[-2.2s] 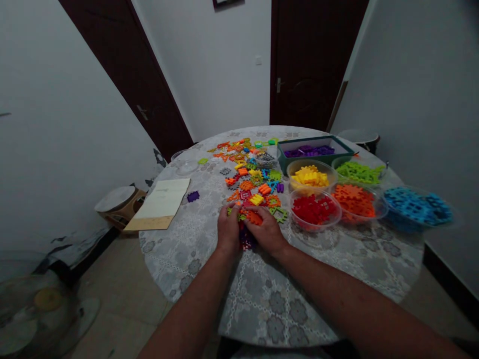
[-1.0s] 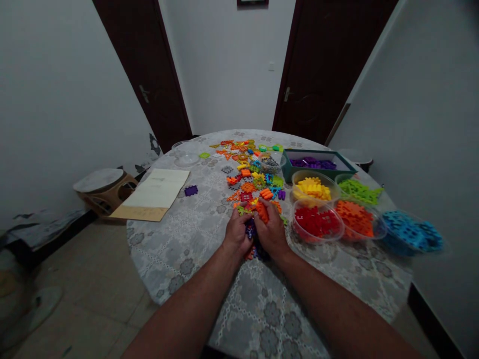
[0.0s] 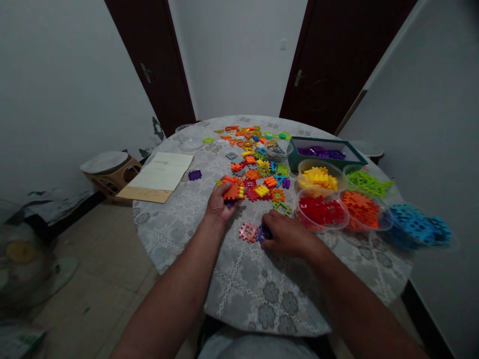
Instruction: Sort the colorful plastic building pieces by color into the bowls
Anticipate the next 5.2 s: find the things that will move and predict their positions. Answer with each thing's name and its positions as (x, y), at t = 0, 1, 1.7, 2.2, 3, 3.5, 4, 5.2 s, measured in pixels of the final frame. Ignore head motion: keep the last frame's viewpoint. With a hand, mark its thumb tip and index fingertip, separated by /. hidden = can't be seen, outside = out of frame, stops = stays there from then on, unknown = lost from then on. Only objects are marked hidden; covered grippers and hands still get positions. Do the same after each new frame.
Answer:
purple frame piece: (263, 233) (267, 200) (264, 201) (264, 200) (258, 198) (292, 177) hidden hidden
orange lattice piece: (248, 232) hidden hidden hidden hidden hidden hidden (325, 191)
orange gear: (232, 190) (232, 192) (244, 201) (242, 196) (239, 197) (244, 199) (248, 205) (251, 205)
left hand: (232, 183)/(227, 178) (233, 186)/(232, 182) (246, 194)/(244, 191) (241, 189)/(238, 186) (241, 187)/(238, 184) (248, 191)/(244, 187) (253, 196)/(253, 185) (256, 196)/(252, 191)
right hand: (267, 244)/(264, 230) (269, 199)/(267, 194) (262, 204)/(261, 200) (265, 204)/(263, 202) (263, 207)/(258, 191) (301, 177)/(295, 172) (288, 176)/(283, 174) (338, 187)/(330, 185)

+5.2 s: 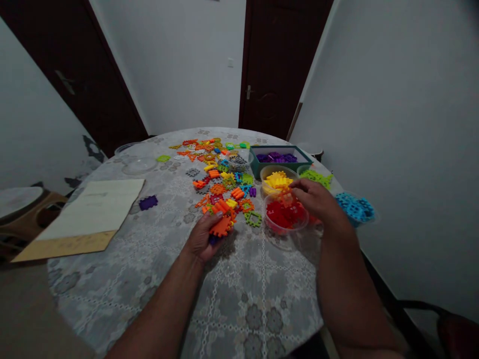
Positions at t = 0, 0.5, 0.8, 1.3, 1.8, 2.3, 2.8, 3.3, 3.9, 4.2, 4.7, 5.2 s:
orange gear: (221, 226) (226, 225) (225, 215) (275, 205) (285, 204) stops
orange ridged block: hidden hidden hidden (224, 213) (230, 222) (274, 199) (273, 205) stops
green lattice piece: hidden hidden hidden hidden hidden (229, 217) (237, 225) (259, 198) (311, 173) hidden hidden hidden
yellow ridged block: hidden hidden (222, 229) (229, 230) (237, 244) (234, 238) (238, 251) (236, 247) (230, 223) (230, 222) (233, 223) (274, 177)
left hand: (225, 215)/(221, 209) (224, 209)/(224, 211) (213, 203)/(225, 209) (230, 222)/(229, 210) (246, 232)/(244, 222) (238, 226)/(238, 209) (247, 240)/(247, 222) (245, 236)/(245, 212) (229, 216)/(231, 209) (228, 214)/(231, 209) (232, 214)/(232, 210) (223, 223)/(226, 209)
right hand: (297, 190)/(291, 189) (226, 236)/(226, 222) (227, 226)/(226, 216) (279, 193)/(279, 184) (235, 222)/(231, 217) (280, 192)/(278, 191) (237, 220)/(233, 214) (261, 198)/(257, 193) (319, 166)/(316, 164) (279, 194)/(275, 191) (235, 233)/(233, 222) (275, 178)/(276, 171)

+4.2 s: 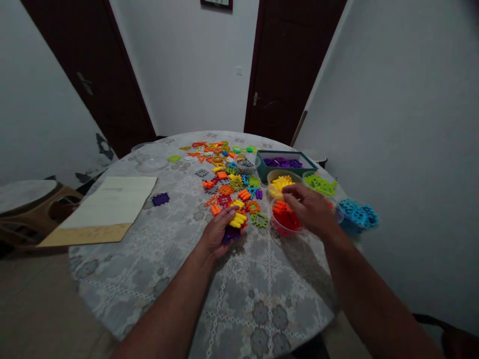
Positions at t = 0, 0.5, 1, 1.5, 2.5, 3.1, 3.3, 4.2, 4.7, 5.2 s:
yellow ridged block: (238, 220) (241, 221) (281, 180) hidden hidden hidden hidden hidden hidden hidden
purple lattice piece: (231, 234) (233, 236) (231, 232) (229, 232) (286, 155) hidden hidden hidden hidden hidden
red flat piece: hidden hidden hidden hidden hidden hidden (236, 226) (234, 221) (243, 216) (303, 213)
left hand: (237, 212)/(238, 208) (240, 212)/(240, 209) (231, 221)/(234, 208) (232, 221)/(232, 204) (234, 221)/(229, 203) (235, 220)/(232, 202) (235, 220)/(232, 203) (235, 228)/(233, 201) (239, 218)/(238, 207) (239, 214)/(236, 209)
right hand: (286, 196)/(282, 193) (243, 230)/(241, 220) (282, 180)/(283, 175) (233, 240)/(228, 234) (291, 149)/(293, 141) (243, 233)/(237, 230) (245, 226)/(240, 226) (243, 240)/(233, 228) (254, 223)/(247, 222) (308, 208)/(304, 210)

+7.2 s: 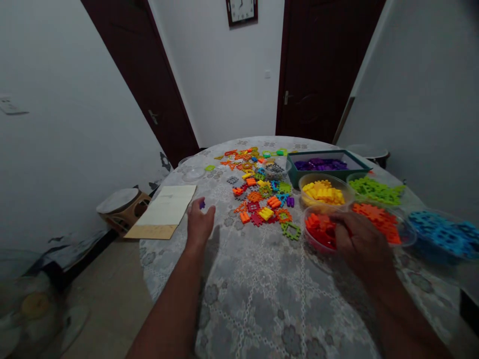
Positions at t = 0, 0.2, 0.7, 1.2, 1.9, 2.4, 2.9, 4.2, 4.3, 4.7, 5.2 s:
purple square piece: (201, 204) (200, 204) (233, 207) hidden hidden hidden hidden hidden hidden hidden hidden
yellow ridged block: (266, 213) (266, 213) (266, 213) (266, 213) (256, 219) (256, 225) hidden (262, 227) (251, 221) (237, 216) (239, 218)
orange ridged block: (245, 216) (245, 216) (245, 216) hidden hidden (255, 241) hidden (254, 255) stops
red gear: (257, 219) (257, 219) (257, 219) (257, 219) (258, 234) hidden hidden hidden (282, 259) stops
green ring gear: (290, 230) (290, 230) (290, 230) (290, 230) (290, 230) (290, 230) (290, 230) (290, 230) (289, 229) (285, 223) (281, 217)
orange gear: hidden hidden hidden hidden hidden hidden hidden hidden (258, 226) (244, 222) (247, 224)
left hand: (213, 206)/(206, 199) (206, 207)/(199, 199) (241, 210)/(236, 202) (250, 209)/(244, 199) (246, 209)/(244, 201) (243, 210)/(243, 204) (257, 209)/(257, 207) (263, 216)/(258, 204) (255, 213)/(250, 202) (240, 208)/(235, 198) (244, 210)/(238, 198)
right hand: (339, 225)/(328, 219) (346, 224)/(335, 219) (273, 263)/(258, 247) (268, 240)/(272, 218) (265, 212)/(267, 207) (265, 213)/(262, 208) (269, 211)/(262, 205) (269, 208)/(264, 193) (275, 205)/(269, 191) (268, 232)/(269, 218) (277, 234)/(276, 227)

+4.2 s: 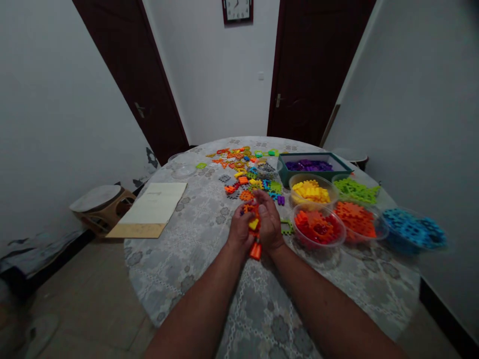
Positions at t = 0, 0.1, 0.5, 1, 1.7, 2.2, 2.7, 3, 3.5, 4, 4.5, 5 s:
yellow ridged block: (254, 223) (244, 218) (231, 213) (234, 215) (237, 215) (236, 215) (237, 215) (245, 221) (247, 224) (250, 224) (246, 219) (247, 219)
red gear: hidden (272, 255) (272, 255) (272, 255) (261, 254) (257, 246) (254, 244) stops
green ring gear: (287, 228) (284, 226) (278, 220) (272, 214) stops
orange square frame: hidden hidden hidden hidden hidden hidden hidden (246, 206) (251, 208) (256, 209) (340, 199) hidden
orange gear: hidden (249, 224) (236, 219) (239, 221) hidden hidden hidden (247, 230) (248, 234) (250, 236) (245, 228) (248, 229)
left hand: (255, 213)/(250, 202) (247, 211)/(242, 200) (233, 206)/(227, 196) (236, 207)/(230, 195) (239, 208)/(233, 195) (239, 208)/(234, 196) (241, 207)/(236, 195) (249, 211)/(246, 197) (254, 212)/(256, 206) (255, 208)/(263, 211) (243, 199)/(253, 203) (236, 197)/(253, 203)
right hand: (262, 206)/(256, 191) (267, 202)/(261, 189) (259, 229)/(260, 216) (267, 231)/(267, 224) (270, 220)/(262, 213) (260, 229)/(267, 218) (260, 220)/(257, 209) (259, 218)/(257, 200) (257, 217)/(253, 211) (259, 209)/(258, 211) (355, 196)/(351, 198) (349, 210)/(341, 205)

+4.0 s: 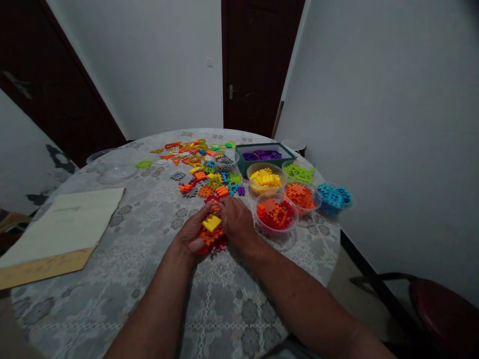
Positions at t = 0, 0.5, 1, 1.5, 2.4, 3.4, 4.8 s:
yellow ridged block: (212, 222) (207, 218) (209, 218) (207, 219) (251, 187) hidden hidden
orange square frame: (216, 206) (289, 183) hidden hidden hidden hidden hidden
orange gear: (213, 235) (207, 229) (210, 229) (210, 227) (210, 225) (240, 199) hidden
left hand: (215, 205)/(224, 206) (201, 198)/(213, 200) (193, 197)/(213, 200) (197, 198)/(218, 201) (190, 199)/(211, 200) (201, 201)/(211, 198) (193, 200)/(214, 197)
right hand: (220, 205)/(219, 208) (299, 179)/(296, 181) (296, 192)/(290, 189) (209, 226)/(211, 221) (247, 190)/(242, 184) (242, 204)/(246, 207) (206, 228)/(204, 214)

